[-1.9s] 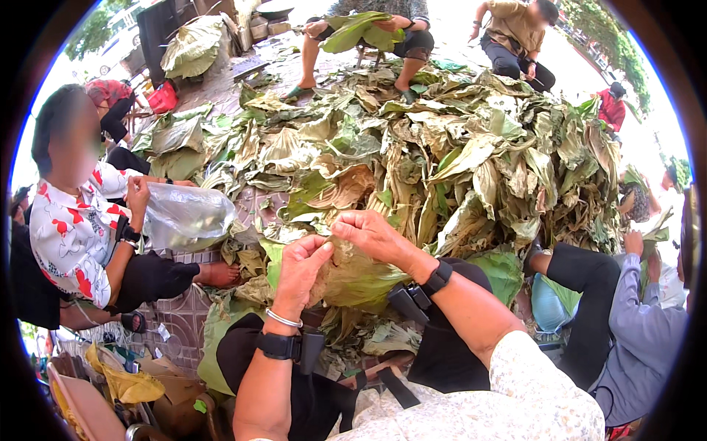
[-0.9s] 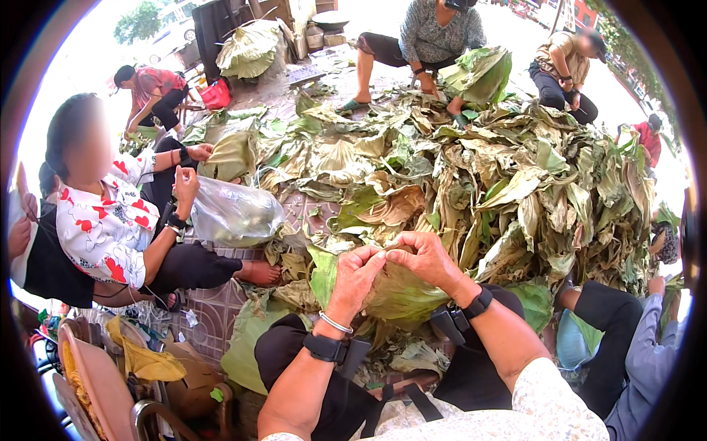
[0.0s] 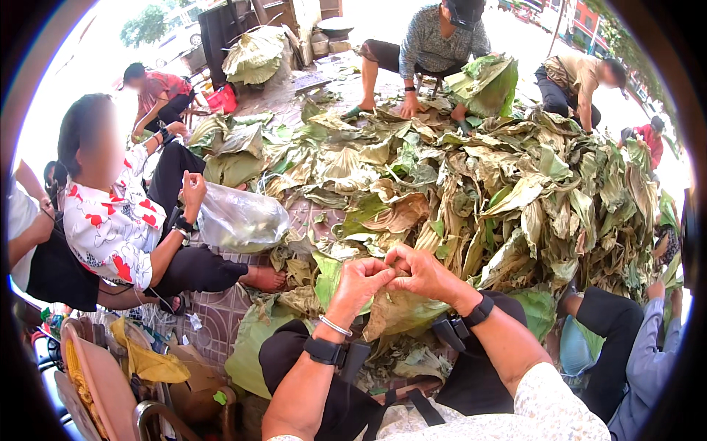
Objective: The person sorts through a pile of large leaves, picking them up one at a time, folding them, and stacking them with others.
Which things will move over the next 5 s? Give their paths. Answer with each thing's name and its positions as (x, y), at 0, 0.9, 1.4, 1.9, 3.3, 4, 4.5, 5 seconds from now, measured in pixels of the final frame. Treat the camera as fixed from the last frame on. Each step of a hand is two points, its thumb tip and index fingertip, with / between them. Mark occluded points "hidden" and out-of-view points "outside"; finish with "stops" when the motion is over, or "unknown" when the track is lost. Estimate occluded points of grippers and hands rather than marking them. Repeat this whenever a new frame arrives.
large tan and green leaf: (400, 309) (396, 305) (418, 274) (404, 289) (346, 231) (357, 239) (337, 234) (351, 249)
left hand: (392, 271)/(389, 272) (376, 258)/(379, 259) (367, 256)/(350, 232) (378, 272)/(369, 275) (351, 249)/(345, 233) (352, 247)/(350, 237) (330, 243)/(323, 231) (322, 241)/(328, 235)
right hand: (390, 285)/(392, 262) (383, 286)/(382, 280) (419, 235)/(410, 227) (415, 247)/(405, 238) (390, 242)/(387, 243) (390, 247)/(390, 253) (413, 247)/(409, 244) (391, 261)/(396, 265)

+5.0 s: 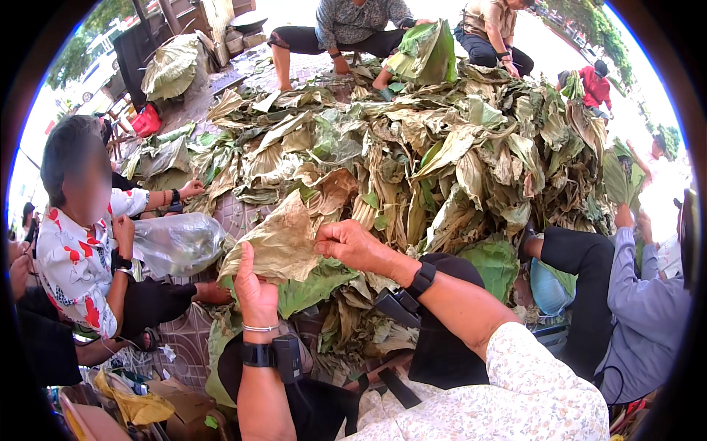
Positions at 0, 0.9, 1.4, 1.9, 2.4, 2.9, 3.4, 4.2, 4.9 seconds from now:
large tan and green leaf: (276, 245) (271, 246) (276, 246) (277, 245) (272, 244) (282, 245) (269, 246) (299, 236) (279, 229)
left hand: (246, 244)/(253, 236) (241, 247)/(237, 240) (245, 246)/(240, 237) (245, 245)/(241, 238) (240, 246)/(239, 238) (245, 246)/(246, 239) (241, 246)/(240, 238) (249, 246)/(248, 232) (228, 252)/(230, 239)
right hand: (318, 248)/(325, 251) (332, 252)/(334, 250) (323, 252)/(326, 250) (317, 246)/(326, 245) (326, 239)/(335, 237) (317, 244)/(328, 243) (324, 232)/(323, 230) (348, 233)/(352, 230) (338, 242)/(342, 240)

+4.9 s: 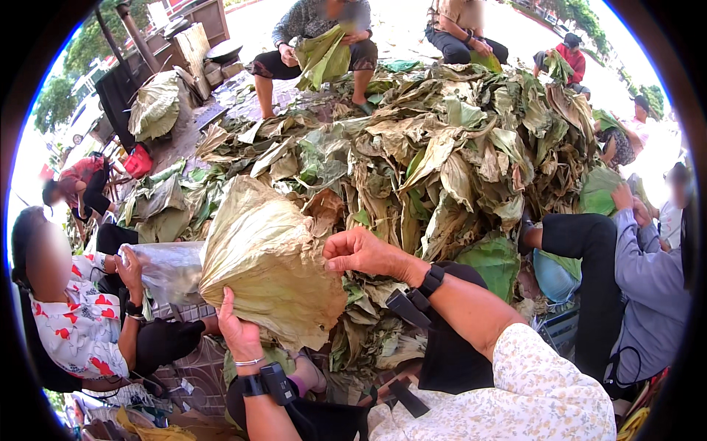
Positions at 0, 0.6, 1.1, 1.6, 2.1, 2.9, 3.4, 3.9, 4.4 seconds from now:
large tan and green leaf: (271, 262) (249, 243) (313, 207) (282, 237) (282, 248) (276, 245) (444, 142) (559, 71) hidden
left hand: (226, 289)/(227, 276) (272, 293)/(271, 289) (317, 306)/(324, 285) (321, 302)/(322, 288) (315, 301)/(321, 296) (275, 280)/(251, 261) (281, 278)/(264, 256) (297, 280)/(282, 253) (302, 283)/(287, 256)
right hand: (325, 269)/(330, 266) (322, 245)/(320, 244) (326, 261)/(325, 260) (327, 266)/(322, 266) (328, 278)/(324, 271) (332, 273)/(333, 255) (502, 172)/(502, 168) (497, 191)/(503, 191) (425, 299)/(422, 298)

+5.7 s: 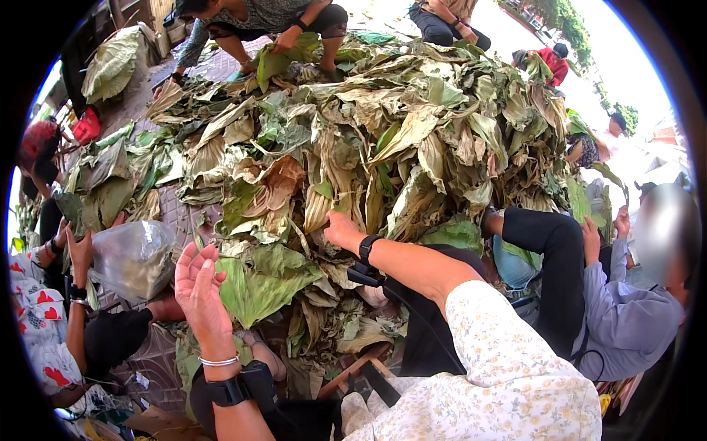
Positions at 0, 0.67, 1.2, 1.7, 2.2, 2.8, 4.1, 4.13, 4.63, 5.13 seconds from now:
small bright green leaf: hidden (390, 151) (390, 136) (324, 159) (301, 244) (280, 254) (301, 274) (297, 274) (268, 283) (272, 264)
left hand: (206, 262)/(193, 244) (220, 260)/(209, 242) (229, 255)/(220, 239) (280, 251)/(264, 227) (283, 258)/(288, 262) (257, 259)/(258, 253) (284, 274)/(288, 262) (282, 273)/(285, 261) (249, 255)/(255, 248) (236, 257)/(243, 250)
right hand: (327, 233)/(326, 219) (384, 186)/(387, 183) (374, 146)/(386, 147) (336, 172)/(332, 167) (308, 235)/(306, 232) (279, 238)/(276, 239) (287, 205)/(288, 216) (286, 205)/(287, 216) (290, 210)/(267, 240) (293, 207)/(298, 218)

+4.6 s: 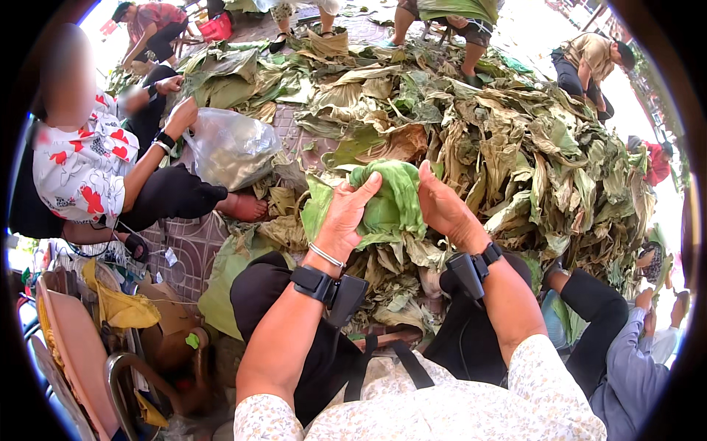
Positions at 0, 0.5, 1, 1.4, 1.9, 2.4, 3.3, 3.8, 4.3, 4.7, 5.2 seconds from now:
small bright green leaf: (390, 198) (401, 186) (410, 182) (420, 200) (440, 194) (404, 190) (428, 208) (433, 220) (439, 212) (420, 207) (357, 142)
left hand: (377, 173)/(384, 171) (362, 170)/(370, 169) (357, 173)/(363, 169) (392, 203)/(394, 203) (375, 196)/(386, 205) (369, 191)/(371, 198) (408, 215)/(407, 224) (409, 210)/(407, 199) (405, 204)/(406, 203) (355, 184)/(349, 190) (288, 106)/(292, 110)
right hand: (424, 157)/(393, 172) (426, 157)/(423, 170) (465, 145)/(462, 159) (427, 161)/(407, 168) (430, 172)/(419, 167) (430, 181)/(430, 188) (429, 179)/(428, 188) (407, 194)/(406, 200) (407, 189)/(408, 195) (427, 182)/(428, 177) (443, 174)/(443, 173)

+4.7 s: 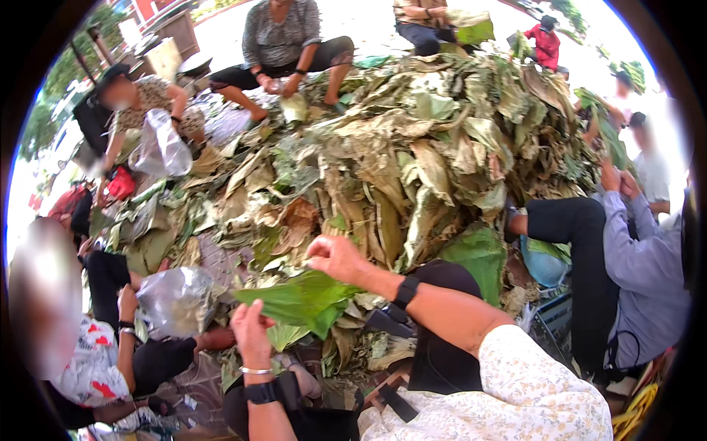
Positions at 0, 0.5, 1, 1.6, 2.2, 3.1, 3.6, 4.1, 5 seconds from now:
small bright green leaf: (300, 300) (237, 273) (113, 216) hidden hidden hidden hidden hidden hidden
narrow dried beige leaf: (330, 239) (330, 239) (330, 239) (330, 239) (348, 241) (330, 285) hidden hidden hidden
broad ragged green leaf: (285, 335) (285, 335) (285, 335) (285, 335) (285, 335) (285, 335) (248, 304) (239, 321) (239, 321)
left hand: (259, 300)/(257, 308) (181, 270)/(187, 270) (267, 301)/(263, 294) (236, 293)/(229, 284) (227, 295)/(221, 287) (220, 300)/(215, 292) (210, 307)/(205, 298) (209, 311)/(205, 301) (223, 303)/(217, 293)
right hand: (311, 263)/(311, 256) (316, 249)/(317, 247) (310, 258)/(312, 257) (358, 289)/(358, 283) (354, 262)/(351, 260) (357, 326)/(355, 323) (315, 293)/(314, 279) (314, 308)/(319, 297) (315, 259)/(315, 256)

